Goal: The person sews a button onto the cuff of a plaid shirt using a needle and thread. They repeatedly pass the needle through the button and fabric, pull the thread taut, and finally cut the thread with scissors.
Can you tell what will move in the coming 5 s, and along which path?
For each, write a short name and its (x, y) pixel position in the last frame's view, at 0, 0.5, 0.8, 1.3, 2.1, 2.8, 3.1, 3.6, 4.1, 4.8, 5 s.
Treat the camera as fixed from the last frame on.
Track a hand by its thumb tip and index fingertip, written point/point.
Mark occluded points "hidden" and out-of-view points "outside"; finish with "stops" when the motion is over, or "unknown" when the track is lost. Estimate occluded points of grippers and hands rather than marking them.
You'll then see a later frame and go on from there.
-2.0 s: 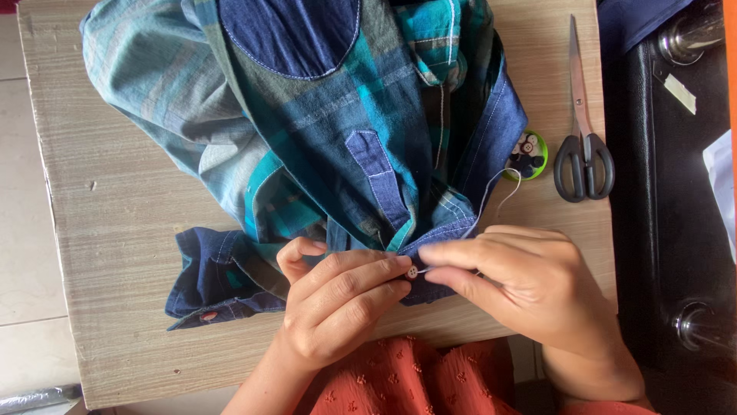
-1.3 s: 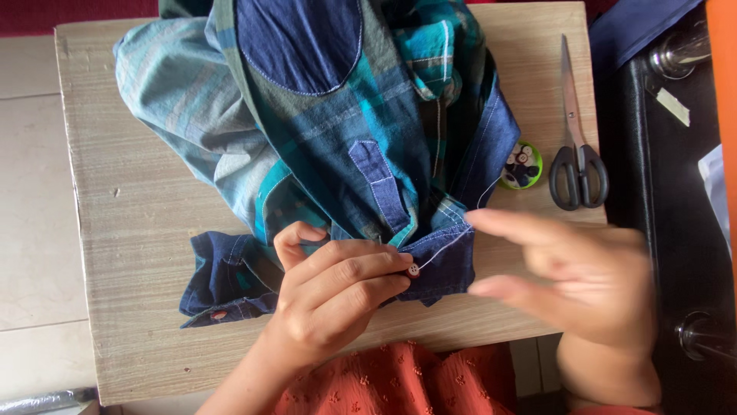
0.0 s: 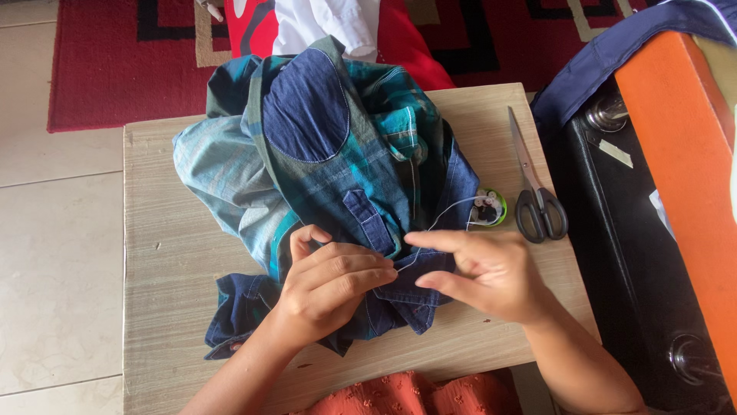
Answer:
small red and white button: (395, 272) (399, 258) (392, 262) (388, 257) (392, 260) (394, 261) (398, 262) (398, 264) hidden hidden hidden
sewing needle with white thread: (443, 213) (438, 219) (428, 224) (439, 247) (426, 251) (427, 261) (412, 276) (410, 275) (405, 274) (395, 271) (391, 273)
left hand: (373, 274)/(387, 277) (376, 274)/(381, 284) (379, 263)/(382, 270) (377, 259)/(382, 269) (380, 263)/(382, 276) (382, 264)/(380, 266) (384, 268)/(381, 265) (391, 270)/(386, 269) (393, 279)/(384, 268) (385, 290)/(384, 275) (371, 305)/(380, 280)
right hand: (426, 275)/(421, 238) (411, 261)/(415, 255) (405, 266)/(408, 261) (461, 239)/(457, 235) (435, 247)/(435, 239) (452, 267)/(454, 255) (426, 284)/(443, 281) (421, 286)/(438, 285) (411, 284)/(428, 285) (411, 285)/(401, 261) (420, 287)/(421, 265)

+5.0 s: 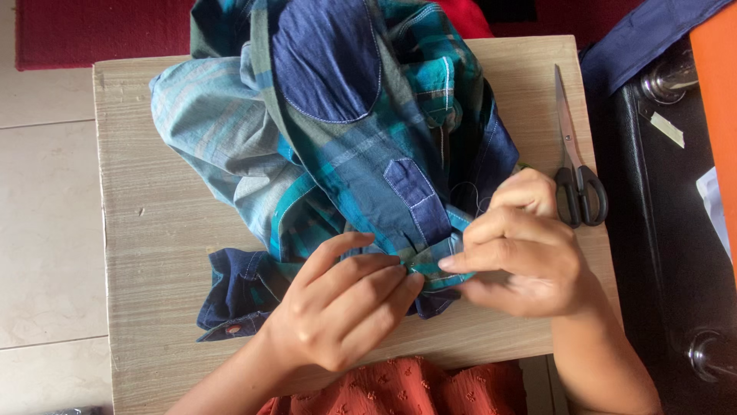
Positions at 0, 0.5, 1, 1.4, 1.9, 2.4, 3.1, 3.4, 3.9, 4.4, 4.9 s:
sewing needle with white thread: (415, 269) (404, 277) (445, 247) (535, 224) (458, 271) (515, 196) (526, 197) (443, 278) (512, 202) (431, 275) (458, 208)
left hand: (391, 307)/(404, 280) (395, 304)/(414, 300) (409, 287)/(411, 278) (406, 295)/(425, 276) (406, 311)/(429, 283) (407, 321)/(431, 290) (406, 330)/(431, 298) (403, 335)/(434, 296) (404, 326)/(432, 291) (410, 306)/(430, 283) (419, 299)/(420, 281)
right hand: (449, 287)/(454, 263) (420, 293)/(414, 273) (465, 227)/(461, 231) (654, 126)/(649, 146) (450, 290)/(446, 256) (566, 209)/(570, 171) (582, 200)/(591, 171) (449, 279)/(452, 263) (561, 194)/(572, 175) (442, 265)/(451, 255) (519, 203)/(493, 174)

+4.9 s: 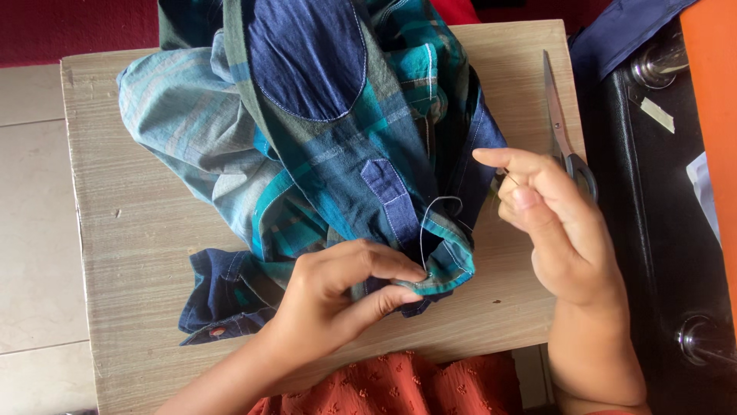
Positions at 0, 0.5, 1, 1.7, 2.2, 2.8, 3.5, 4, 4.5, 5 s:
blue and teal plaid shirt: (320, 156) (319, 159) (323, 158) (331, 155) (340, 164) (335, 161) (333, 158) (325, 153) stops
small red and white button: hidden (410, 279) hidden hidden hidden hidden hidden (455, 257) (456, 238) (457, 254)
sewing needle with white thread: (449, 199) (425, 218) (417, 201) outside (449, 255) (451, 234) hidden hidden hidden hidden
left hand: (411, 295)/(411, 277) (395, 259)/(403, 260) (442, 320)/(413, 270) (453, 284)/(468, 274) (426, 220)/(432, 236) (431, 230)/(438, 233) (438, 260)/(432, 256) (430, 288)/(447, 269) (433, 278)/(433, 219) (438, 274)/(440, 259)
right hand: (512, 193)/(485, 164) (440, 225)/(428, 221) (430, 205)/(419, 200) outside/(731, 133) (468, 269)/(479, 268) (468, 249)/(485, 262) (460, 255)/(471, 261) (465, 277)/(465, 269) (470, 256)/(485, 265) (470, 274)/(482, 279)

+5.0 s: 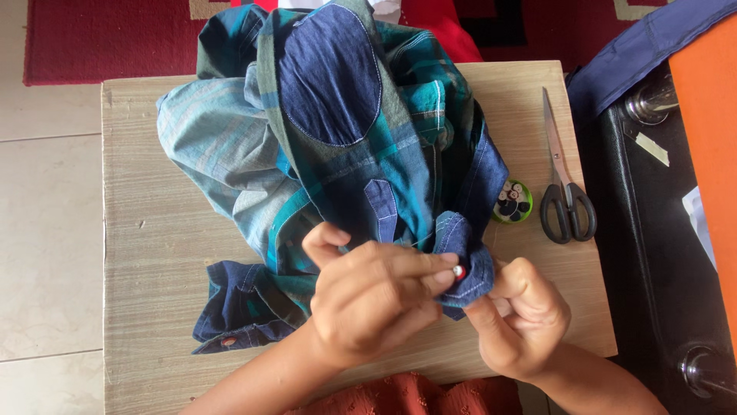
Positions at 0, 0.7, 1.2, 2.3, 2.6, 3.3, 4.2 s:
small red and white button: (458, 272) (447, 274) hidden (426, 231) (425, 230) (437, 258) hidden
sewing needle with white thread: hidden hidden (440, 266) (438, 253) (439, 252) hidden hidden
left hand: (441, 290)/(443, 275) (427, 289)/(424, 280) (411, 250)/(409, 237) (414, 253)/(409, 249) (416, 253)/(407, 249) (417, 280)/(426, 265) (383, 236)/(391, 220)
right hand: (471, 294)/(482, 300) (457, 295)/(461, 279) (460, 275)/(456, 270) (445, 268)/(458, 276) (445, 265)/(458, 273) (443, 268)/(440, 248) (489, 302)/(495, 304)

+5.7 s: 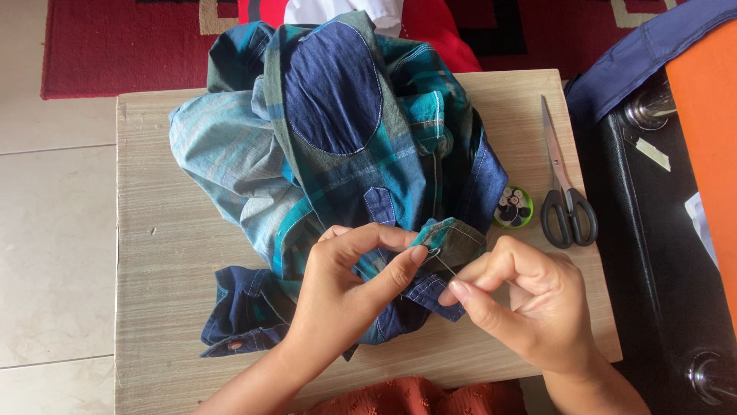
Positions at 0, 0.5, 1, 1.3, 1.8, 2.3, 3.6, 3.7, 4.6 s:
left hand: (422, 260)/(420, 250) (428, 266)/(412, 252) (422, 311)/(436, 282) (425, 319)/(440, 284) (433, 300)/(439, 279) (428, 314)/(440, 279) (424, 270)/(419, 262) (423, 276)/(417, 263) (434, 289)/(436, 258)
right hand: (460, 286)/(479, 297) (455, 285)/(469, 289) (457, 293)/(459, 281) (454, 293)/(453, 278) (458, 298)/(456, 277) (466, 309)/(455, 268) (453, 284)/(450, 280) (452, 281)/(448, 277) (458, 283)/(456, 269)

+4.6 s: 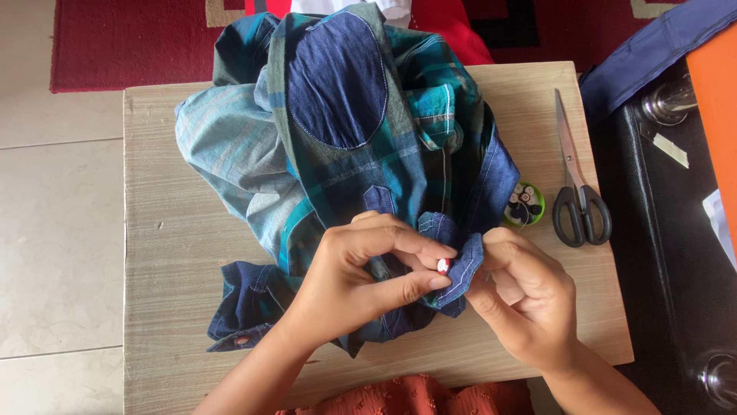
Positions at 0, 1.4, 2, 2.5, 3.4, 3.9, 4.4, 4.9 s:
blue and teal plaid shirt: (348, 181) (350, 181) (346, 181) (341, 179) (348, 184) (333, 199) (318, 208) (319, 203)
small red and white button: (443, 265) (444, 283) (446, 279) (443, 261) (414, 243) (399, 234) hidden hidden
sewing needle with white thread: hidden hidden hidden hidden hidden (463, 257) (443, 260) (423, 262)
left hand: (438, 286)/(440, 255) (440, 303)/(439, 277) (443, 295)/(435, 281) (442, 305)/(439, 255) (388, 225)/(403, 209) (383, 251)/(392, 226) (373, 235)/(388, 236) (380, 247)/(386, 237)
right hand: (463, 280)/(461, 266) (461, 277)/(483, 267) (452, 290)/(455, 276) (462, 278)/(462, 249) (532, 305)/(529, 287) (430, 335)/(480, 257) (494, 212)/(457, 174) (431, 275)/(440, 278)

